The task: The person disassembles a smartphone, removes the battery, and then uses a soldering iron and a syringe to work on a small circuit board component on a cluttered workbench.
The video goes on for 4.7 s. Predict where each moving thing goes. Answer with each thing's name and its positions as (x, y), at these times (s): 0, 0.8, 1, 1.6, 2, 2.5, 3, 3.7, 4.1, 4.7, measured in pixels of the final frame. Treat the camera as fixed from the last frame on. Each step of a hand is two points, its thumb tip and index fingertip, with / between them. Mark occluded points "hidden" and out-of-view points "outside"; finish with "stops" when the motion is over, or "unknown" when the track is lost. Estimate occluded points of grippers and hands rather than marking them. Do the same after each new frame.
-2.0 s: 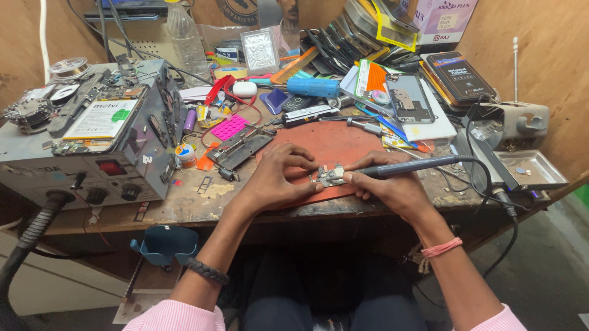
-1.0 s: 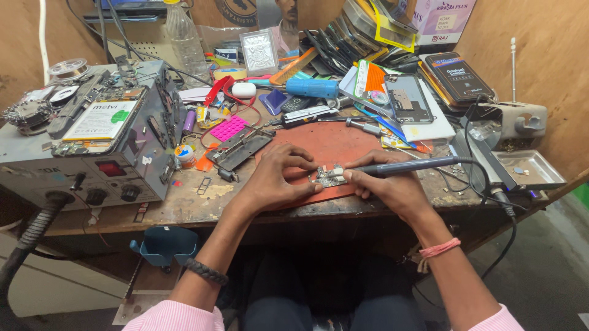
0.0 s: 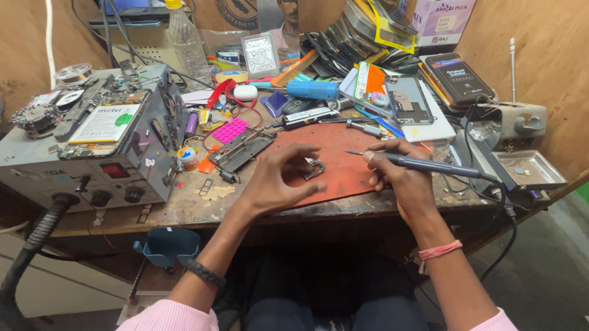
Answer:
blue-grey soldering iron: (417, 164) (415, 164) (407, 165) (403, 170) (399, 171) stops
phone motherboard with metal shields: (312, 168) (319, 172) (321, 172) (322, 174) stops
left hand: (313, 180)/(313, 152) (314, 185)/(307, 164) (317, 188)/(312, 164) (318, 190)/(313, 163) (320, 192)/(315, 169) stops
right hand: (369, 156)/(371, 150) (367, 159)/(368, 156) (362, 165)/(364, 163) (356, 171)/(358, 168) (353, 176)/(355, 171) (354, 175)/(355, 171) (353, 177)/(354, 173) (354, 175)/(357, 171) (352, 179)/(356, 176) (351, 179)/(356, 176)

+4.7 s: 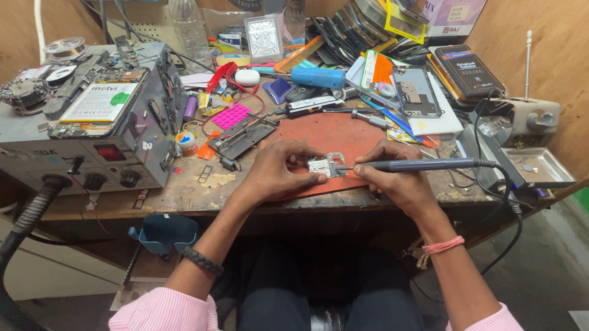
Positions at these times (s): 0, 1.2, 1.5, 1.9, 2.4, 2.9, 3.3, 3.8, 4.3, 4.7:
blue-grey soldering iron: (405, 165) (410, 164) (405, 166) (407, 164) (410, 163) (407, 163) (407, 164) (427, 157) stops
phone motherboard with metal shields: (328, 166) (327, 165) (328, 165) (328, 165) (328, 166) (328, 164) (328, 165) (316, 157) (317, 161) (312, 155)
left hand: (324, 180)/(321, 156) (324, 181)/(319, 152) (325, 181)/(320, 156) (324, 179)/(319, 156) (324, 180)/(320, 157) (325, 179)/(319, 155) (325, 181)/(320, 157) (315, 173)/(320, 157) (313, 175)/(319, 132) (319, 173)/(309, 134)
right hand: (357, 169)/(362, 166) (363, 164)/(365, 161) (359, 168)/(361, 164) (359, 167)/(362, 163) (362, 164)/(364, 162) (360, 165)/(362, 161) (361, 165)/(363, 161) (378, 152)/(380, 153) stops

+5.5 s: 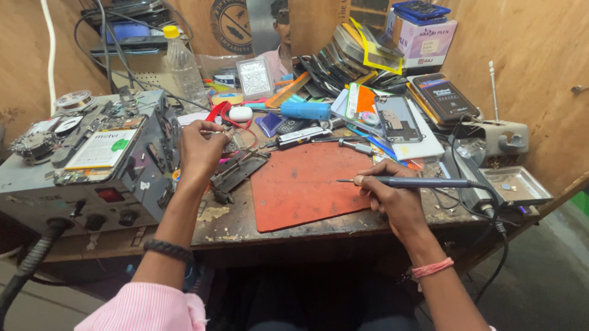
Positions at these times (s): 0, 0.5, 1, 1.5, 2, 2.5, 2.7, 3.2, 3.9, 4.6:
blue-grey soldering iron: (407, 182) (406, 182) (406, 184) (408, 184) (409, 184) (406, 184) (405, 184) (400, 187) (389, 192) (393, 194)
phone motherboard with metal shields: (226, 141) (275, 167) stops
small narrow circuit board: hidden hidden hidden hidden (315, 157) (316, 199) (317, 200) stops
left hand: (230, 137)/(224, 134) (270, 155)/(269, 153) (257, 146)/(253, 141) (269, 118)/(264, 121) (307, 165)/(302, 166) (303, 189)/(301, 185) (310, 203)/(310, 192) (310, 201)/(314, 192) (308, 206)/(311, 192) (312, 205)/(311, 198)
right hand: (360, 179)/(363, 180) (360, 178)/(363, 180) (361, 180)/(364, 181) (361, 178)/(364, 180) (364, 177)/(366, 177) (361, 178)/(362, 174) (360, 179)/(363, 174) (355, 186)/(358, 184) (343, 193)/(346, 190) (349, 192)/(354, 189)

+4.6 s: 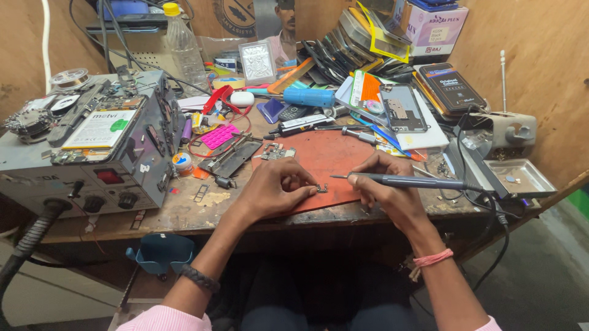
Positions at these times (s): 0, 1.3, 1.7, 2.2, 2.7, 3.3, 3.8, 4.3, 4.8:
left hand: (314, 191)/(312, 184) (314, 189)/(312, 184) (314, 189)/(313, 184) (314, 189)/(313, 184) (314, 190)/(313, 184) (314, 190)/(313, 185) (310, 190)/(311, 183) (313, 192)/(311, 181) (312, 179)/(308, 180)

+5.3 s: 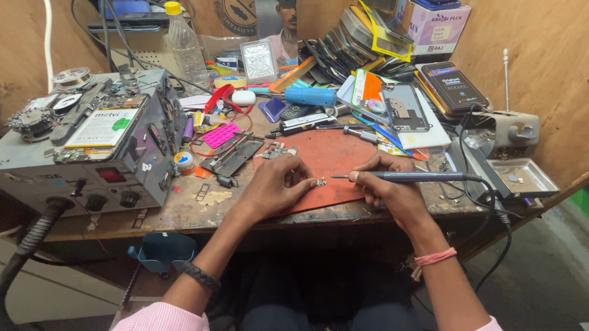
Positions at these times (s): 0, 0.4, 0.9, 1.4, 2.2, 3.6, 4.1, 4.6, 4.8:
blue-grey soldering iron: (399, 177) (396, 176) (391, 177) (391, 178) (391, 178) (394, 180) (451, 185) outside outside
left hand: (315, 183)/(306, 179) (307, 173)/(307, 170) (313, 188)/(309, 180) (312, 190)/(311, 180) (311, 189)/(309, 182) (315, 189)/(313, 183) (316, 187)/(313, 154) (409, 178)/(409, 172) (437, 175)/(431, 173)
right hand: (354, 175)/(357, 174) (352, 175)/(354, 173) (348, 177)/(349, 174) (347, 177)/(350, 175) (348, 180)/(351, 178) (349, 180)/(351, 181) (393, 165)/(397, 158) (558, 122)/(565, 133) (541, 120)/(548, 132)

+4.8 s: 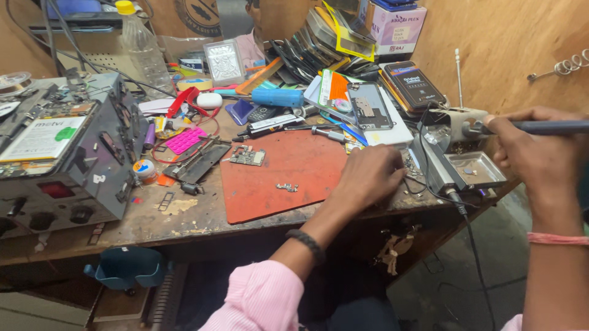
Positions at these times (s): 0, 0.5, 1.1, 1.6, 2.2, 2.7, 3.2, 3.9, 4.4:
blue-grey soldering iron: (538, 127) (536, 143) (535, 122) (521, 126) (505, 124) stops
left hand: (402, 172)/(397, 171) (416, 171)/(408, 163) (356, 159)/(349, 160) (294, 169)/(284, 168) (296, 186)/(292, 179) (296, 194)/(282, 185) (283, 191)/(276, 166) (268, 167)/(264, 154) (190, 121)/(194, 115)
right hand: (492, 116)/(498, 128) (488, 124)/(495, 128) (484, 115)/(492, 120) (471, 120)/(486, 121) (473, 163)/(514, 151) (323, 184)/(323, 174) (304, 183)/(303, 176) (313, 166)/(317, 161) (318, 161)/(323, 151)

